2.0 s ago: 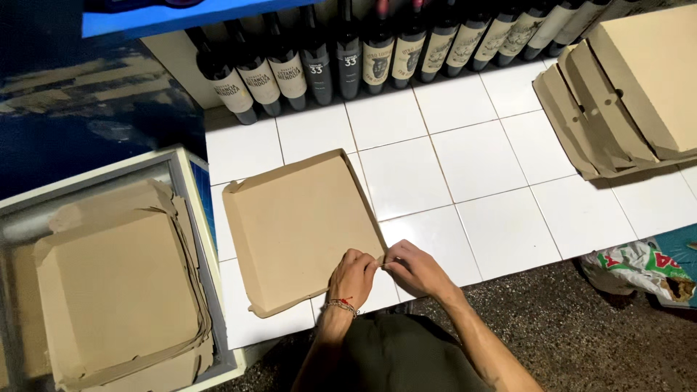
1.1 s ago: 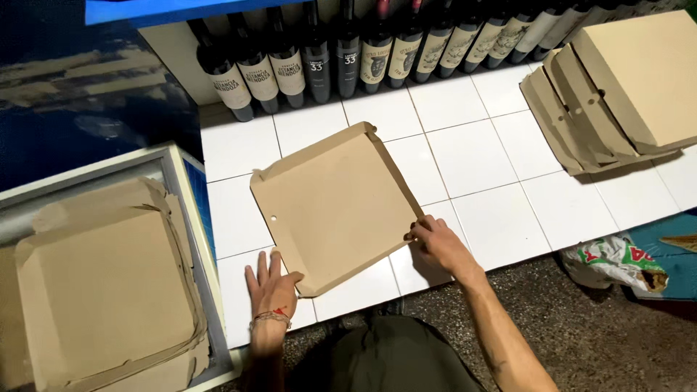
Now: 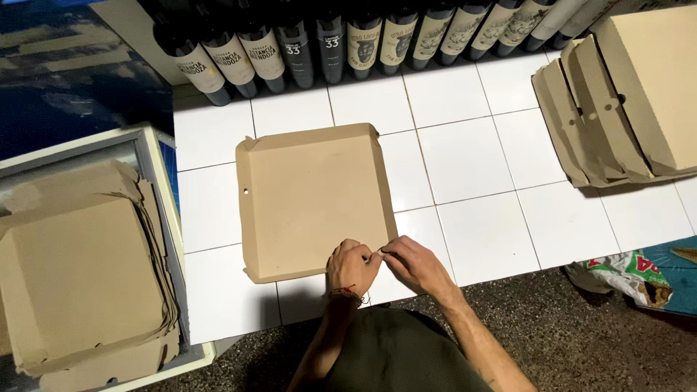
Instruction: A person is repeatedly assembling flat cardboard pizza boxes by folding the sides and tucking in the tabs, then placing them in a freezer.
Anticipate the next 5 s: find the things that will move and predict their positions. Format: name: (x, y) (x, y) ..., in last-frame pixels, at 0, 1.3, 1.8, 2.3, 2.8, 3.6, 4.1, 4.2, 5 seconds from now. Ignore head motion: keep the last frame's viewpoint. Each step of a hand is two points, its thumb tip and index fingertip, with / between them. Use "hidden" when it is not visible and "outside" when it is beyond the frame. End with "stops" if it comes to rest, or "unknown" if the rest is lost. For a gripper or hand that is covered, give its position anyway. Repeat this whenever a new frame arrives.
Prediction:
brown cardboard pizza box tray: (316, 203) (298, 224) (332, 218) (350, 218) (350, 218) (347, 226) (198, 269) (151, 299) (6, 322)
left hand: (376, 255)/(370, 262) (358, 275)/(350, 282) (387, 291)/(383, 286) (357, 262)/(327, 241) (342, 259)/(310, 241) (265, 279)/(250, 275) (93, 355)/(108, 344) (57, 385)/(71, 373) (27, 389)/outside
right hand: (385, 259)/(383, 253) (366, 288)/(371, 288) (406, 256)/(402, 253) (392, 215)/(401, 160) (392, 211)/(408, 158) (414, 236)/(421, 230) (318, 264)/(325, 252) (273, 282)/(280, 270) (110, 340)/(135, 309)

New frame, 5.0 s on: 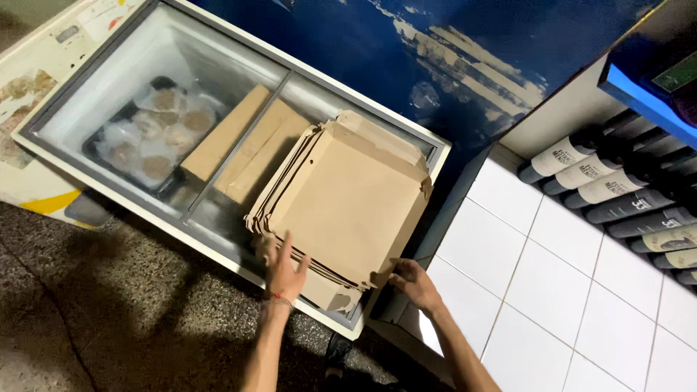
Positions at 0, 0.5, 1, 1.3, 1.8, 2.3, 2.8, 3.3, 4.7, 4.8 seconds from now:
brown cardboard pizza box tray: (348, 205) (344, 198) (376, 221) stops
left hand: (309, 255)/(291, 229) (345, 267)/(338, 243) (421, 310)/(424, 304) (491, 385)/(491, 382) outside outside outside outside outside outside/(635, 383)
right hand: (380, 273)/(391, 263) (374, 279)/(382, 263) (453, 337)/(443, 334) outside outside outside outside outside outside outside

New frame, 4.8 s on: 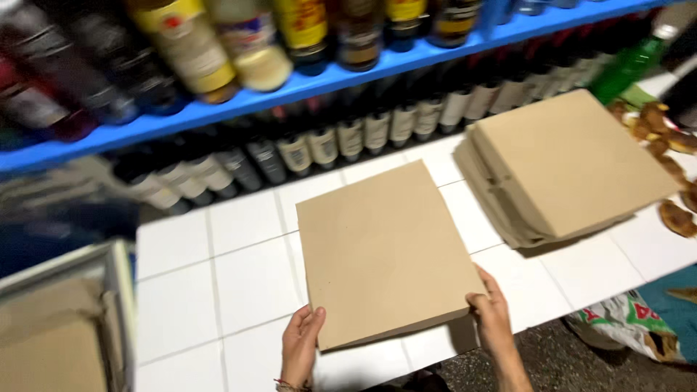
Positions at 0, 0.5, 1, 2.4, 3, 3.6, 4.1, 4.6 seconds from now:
brown cardboard pizza box tray with notched sides: hidden hidden (209, 389) (331, 293) (338, 289) (344, 287) (341, 285) (337, 289)
brown cardboard pizza box lid: (386, 255) (246, 317) (193, 316) (200, 322) (191, 315) stops
left hand: (322, 312)/(318, 306) (176, 388)/(185, 386) outside/(107, 387) (256, 388)/(256, 383) (283, 383)/(285, 374) (301, 368)/(296, 368) (292, 362)/(289, 358) (376, 381)/(370, 365)
right hand: (469, 296)/(475, 266) (314, 340)/(306, 328) outside/(282, 331) (337, 369)/(337, 360) (300, 361)/(305, 357) (315, 361)/(321, 360) (374, 352)/(375, 345) (404, 350)/(403, 338)

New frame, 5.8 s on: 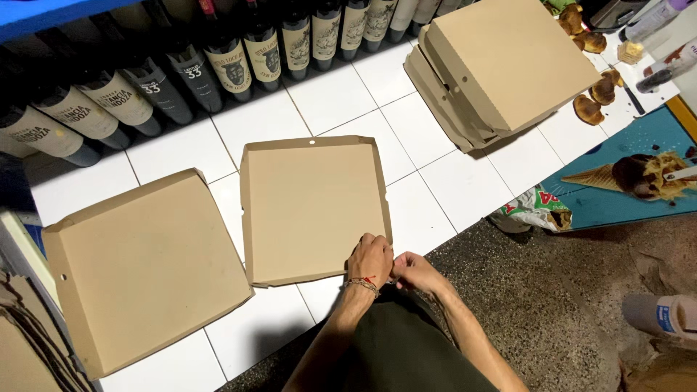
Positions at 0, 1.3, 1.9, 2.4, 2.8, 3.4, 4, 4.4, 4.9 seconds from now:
brown cardboard pizza box tray with notched sides: (315, 210) (336, 214) (347, 197) (340, 199) (332, 207) (329, 210) (331, 209) (331, 209) (324, 205)
left hand: (388, 250)/(385, 254) (373, 301)/(372, 301) (310, 322)/(310, 319) (325, 333)/(324, 328) (319, 311)/(318, 303) (291, 296)/(296, 287) (279, 296)/(278, 288) (375, 276)/(373, 270) (415, 232)/(409, 233)
right hand: (391, 271)/(396, 268) (397, 261)/(399, 254) (399, 262)/(394, 234) (331, 282)/(326, 261) (355, 291)/(350, 276) (295, 286)/(301, 283) (315, 274)/(311, 264) (420, 244)/(422, 234) (406, 245)/(411, 239)

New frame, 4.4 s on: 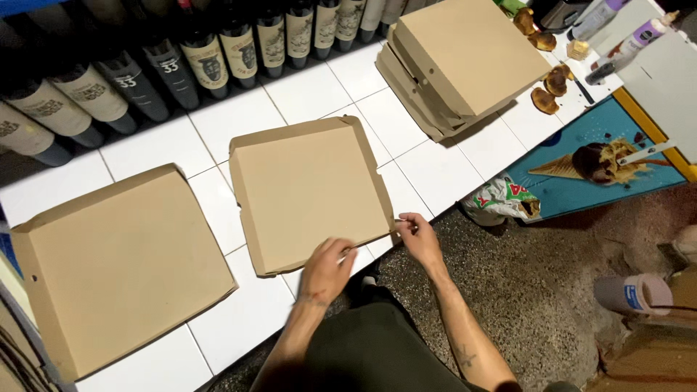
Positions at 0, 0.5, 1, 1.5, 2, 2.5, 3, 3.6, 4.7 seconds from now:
brown cardboard pizza box tray with notched sides: (311, 195) (300, 196) (298, 196) (305, 200) (322, 213) (340, 244) (340, 292) (217, 377) outside
left hand: (357, 254)/(355, 249) (393, 213)/(387, 216) (384, 208)/(380, 215) (343, 239)/(343, 241) (265, 255)/(263, 245) (279, 307)/(255, 285) outside/(241, 379) outside outside
right hand: (398, 226)/(400, 217) (385, 228)/(390, 224) (380, 234)/(386, 234) (370, 221)/(382, 226) (395, 231)/(394, 226) (415, 274)/(410, 264) (413, 344)/(406, 321) outside/(292, 386) outside

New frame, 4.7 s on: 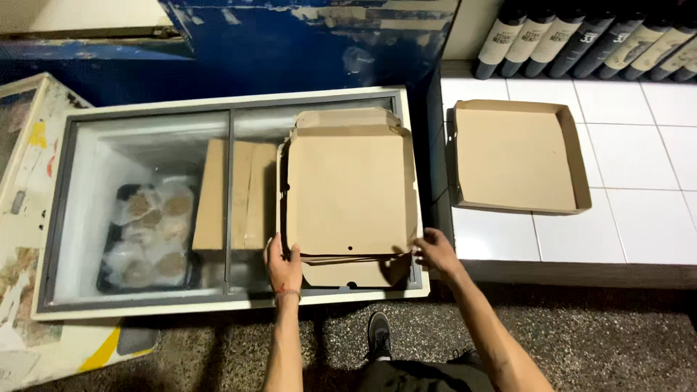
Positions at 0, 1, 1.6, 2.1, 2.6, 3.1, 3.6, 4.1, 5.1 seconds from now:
brown cardboard pizza box lid: (516, 156) (516, 156) (516, 156) (533, 154) (568, 169) (695, 166) outside (675, 165) outside
left hand: (298, 247)/(280, 235) (597, 267)/(592, 266) (625, 236)/(617, 229) (602, 208)/(595, 203) (642, 212)/(640, 211) outside outside outside outside
right hand: (414, 240)/(426, 232) (619, 346)/(602, 338) (678, 338)/(658, 333) (691, 294)/(673, 290) outside outside outside outside outside

